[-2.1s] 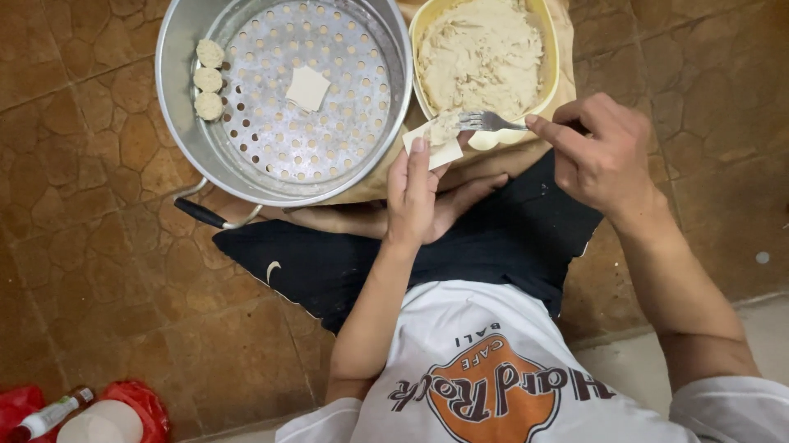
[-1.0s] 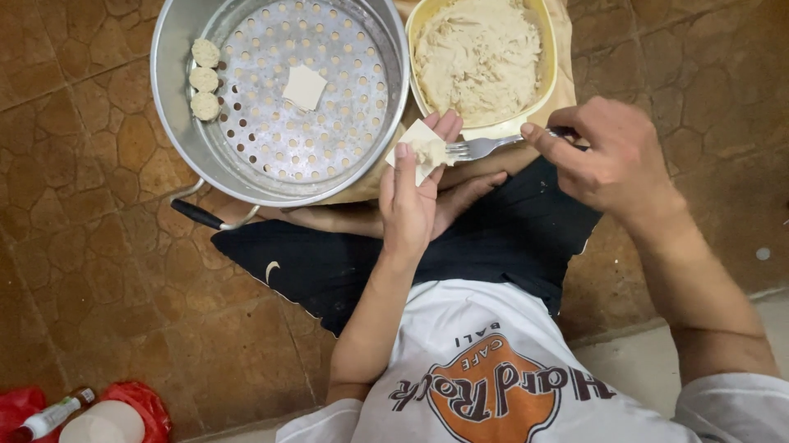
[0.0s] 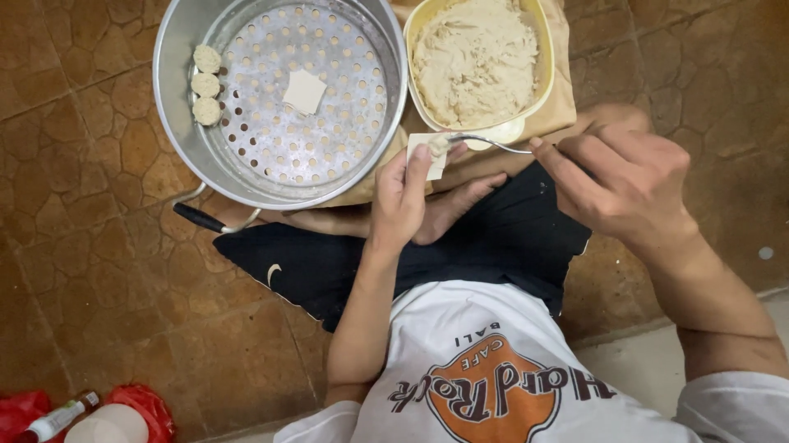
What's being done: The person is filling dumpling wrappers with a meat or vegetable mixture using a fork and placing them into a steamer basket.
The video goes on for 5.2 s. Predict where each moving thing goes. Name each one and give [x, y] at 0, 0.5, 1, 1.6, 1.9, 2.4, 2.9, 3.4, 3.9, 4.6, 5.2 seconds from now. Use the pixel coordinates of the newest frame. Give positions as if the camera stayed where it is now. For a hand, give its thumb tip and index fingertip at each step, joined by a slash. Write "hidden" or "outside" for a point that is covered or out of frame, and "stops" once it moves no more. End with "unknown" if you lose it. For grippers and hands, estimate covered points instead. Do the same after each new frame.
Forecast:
metal fork: [508, 149] [509, 145] [512, 146] [509, 147] [509, 148] [522, 142] [521, 143] [518, 142] [520, 142] [509, 151] [516, 149]
left hand: [422, 151]/[448, 137] [416, 149]/[450, 140] [415, 154]/[449, 132] [423, 153]/[457, 136] [426, 157]/[461, 147] [425, 161]/[452, 141] [430, 158]/[458, 146] [423, 156]/[452, 146] [423, 162]/[447, 157] [427, 164]/[454, 144] [424, 156]/[459, 138]
right hand: [563, 138]/[536, 133] [538, 142]/[538, 144] [555, 127]/[544, 131] [550, 130]/[542, 134] [557, 137]/[543, 134] [570, 137]/[544, 128] [556, 133]/[539, 133] [556, 133]/[545, 136] [565, 139]/[538, 130] [556, 130]/[541, 129] [559, 140]/[537, 136]

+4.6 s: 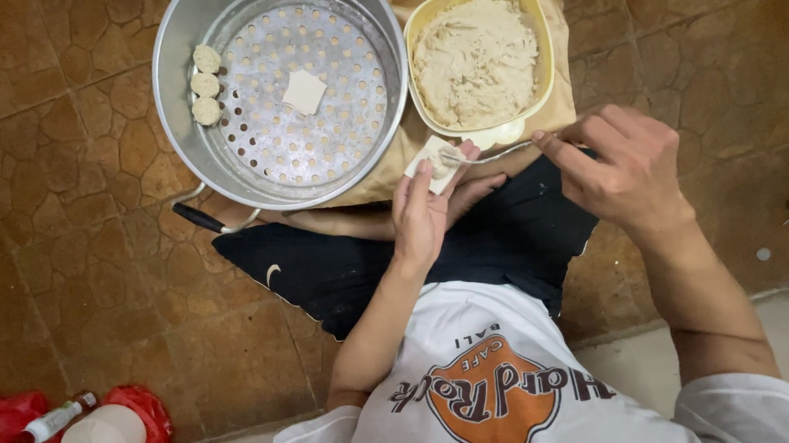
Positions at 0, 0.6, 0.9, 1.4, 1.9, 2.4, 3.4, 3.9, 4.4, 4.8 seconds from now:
left hand: [427, 165]/[453, 145] [423, 157]/[459, 139] [432, 177]/[459, 144] [432, 167]/[451, 148] [430, 155]/[462, 149] [422, 158]/[449, 132] [446, 161]/[462, 170] [437, 163]/[460, 169] [428, 153]/[465, 143] [425, 165]/[465, 132]
right hand: [555, 130]/[539, 130] [558, 141]/[536, 136] [566, 144]/[540, 134] [562, 127]/[542, 132] [564, 143]/[540, 139] [564, 148]/[533, 135] [573, 127]/[557, 130] [565, 131]/[558, 139] [569, 147]/[544, 139] [566, 145]/[539, 139]

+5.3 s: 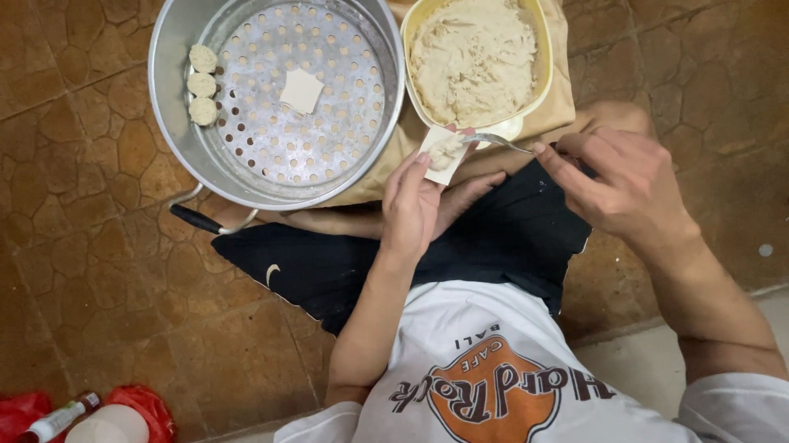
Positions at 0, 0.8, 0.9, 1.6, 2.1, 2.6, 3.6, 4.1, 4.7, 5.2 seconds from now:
left hand: [428, 160]/[458, 132] [416, 152]/[445, 125] [415, 153]/[446, 124] [428, 153]/[457, 136] [421, 153]/[452, 134] [441, 161]/[467, 147] [430, 156]/[460, 152] [431, 161]/[457, 145] [424, 156]/[457, 140] [430, 165]/[453, 139]
right hand: [560, 152]/[536, 142] [565, 141]/[535, 132] [565, 137]/[537, 131] [560, 149]/[544, 140] [567, 144]/[546, 132] [570, 140]/[552, 138] [570, 134]/[555, 136] [565, 120]/[563, 127] [567, 136]/[555, 133] [577, 132]/[570, 133]

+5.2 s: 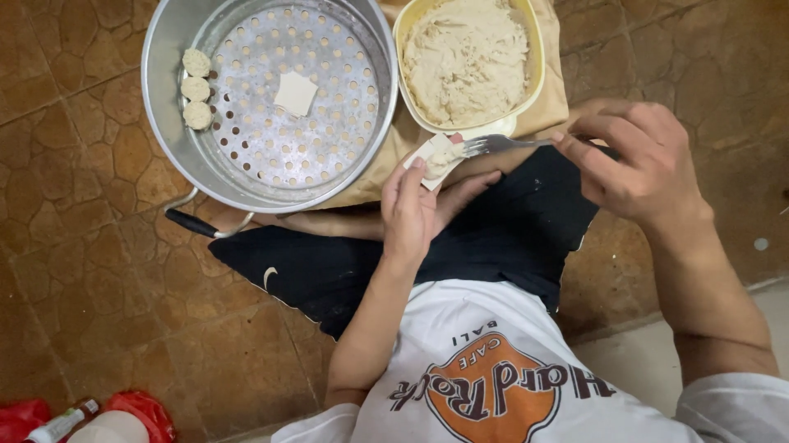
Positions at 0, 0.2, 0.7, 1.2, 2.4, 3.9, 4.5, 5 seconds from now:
metal fork: [523, 144] [525, 149] [514, 155] [517, 155] [512, 157] [506, 171] [518, 154] [516, 152]
left hand: [423, 167]/[445, 141] [430, 157]/[458, 138] [418, 156]/[441, 140] [417, 153]/[446, 133] [417, 153]/[438, 124] [413, 158]/[439, 124] stops
right hand: [568, 131]/[561, 133] [558, 149]/[558, 141] [550, 148]/[548, 151] [552, 146]/[561, 151] [555, 158]/[535, 147] [556, 169]/[517, 157] [572, 156]/[535, 143] [564, 153]/[531, 143]

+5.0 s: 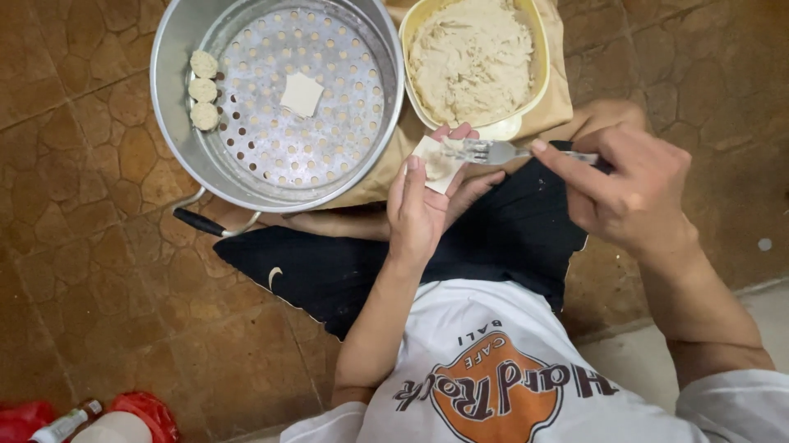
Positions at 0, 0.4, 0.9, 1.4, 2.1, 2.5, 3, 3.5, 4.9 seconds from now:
metal fork: [521, 153] [513, 160] [557, 100] [563, 81] [544, 81] [542, 80] [552, 84] [540, 86] [549, 85]
square dumpling wrapper with filling: [436, 164] [433, 164] [422, 166] [424, 158] [421, 161] [419, 165] [416, 163] [424, 159] [427, 143]
left hand: [417, 157]/[448, 126] [417, 157]/[446, 126] [408, 156]/[434, 126] [409, 150]/[431, 118] [405, 149]/[431, 122] [402, 154]/[433, 130] [399, 152]/[429, 125] [412, 146]/[437, 119] [419, 129]/[440, 103]
right hand: [570, 154]/[537, 143] [560, 161]/[522, 149] [616, 115]/[596, 106] [582, 73]/[587, 70] [565, 78]/[575, 82] [561, 75]/[572, 77] [570, 70]/[590, 88] [561, 84]/[570, 85] [564, 74]/[590, 86]

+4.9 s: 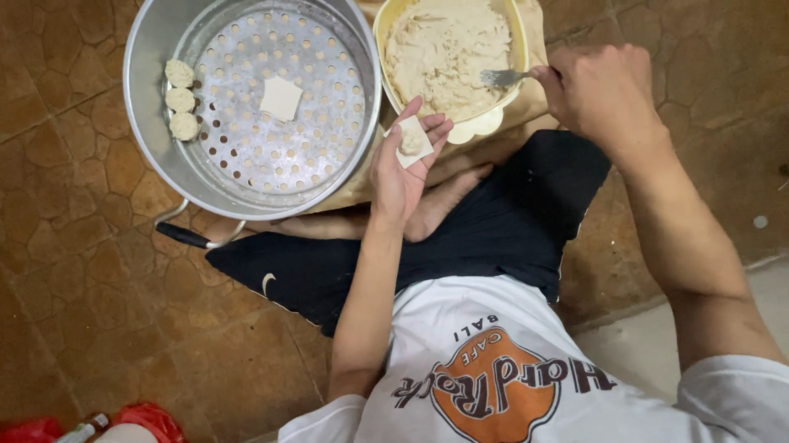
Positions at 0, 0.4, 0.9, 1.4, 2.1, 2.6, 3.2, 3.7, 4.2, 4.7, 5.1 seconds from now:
metal fork: [528, 75] [523, 74] [518, 68] [537, 71] [506, 90] [505, 89] [506, 87] [508, 87] [516, 81] [477, 136] [466, 136]
square dumpling wrapper with filling: [409, 141] [411, 140] [410, 141] [409, 141] [408, 141] [409, 141] [409, 140] [409, 141] [408, 142] [413, 151] [400, 157]
left hand: [399, 128]/[420, 100] [400, 127]/[421, 99] [400, 128]/[422, 100] [399, 127]/[420, 99] [398, 129]/[417, 100] [399, 128]/[418, 99] [399, 128]/[420, 99] [398, 127]/[420, 100] [397, 127]/[419, 99] [400, 139]/[419, 101] [381, 146]/[403, 105]
right hand: [542, 63]/[569, 73] [545, 70]/[555, 81] [535, 71]/[534, 83] [562, 59]/[584, 74] [529, 77]/[554, 94] [519, 86]/[544, 103] [519, 87]/[538, 106] [520, 88]/[536, 103] [528, 87]/[539, 97] [492, 135]/[489, 131] [484, 128]/[481, 129]

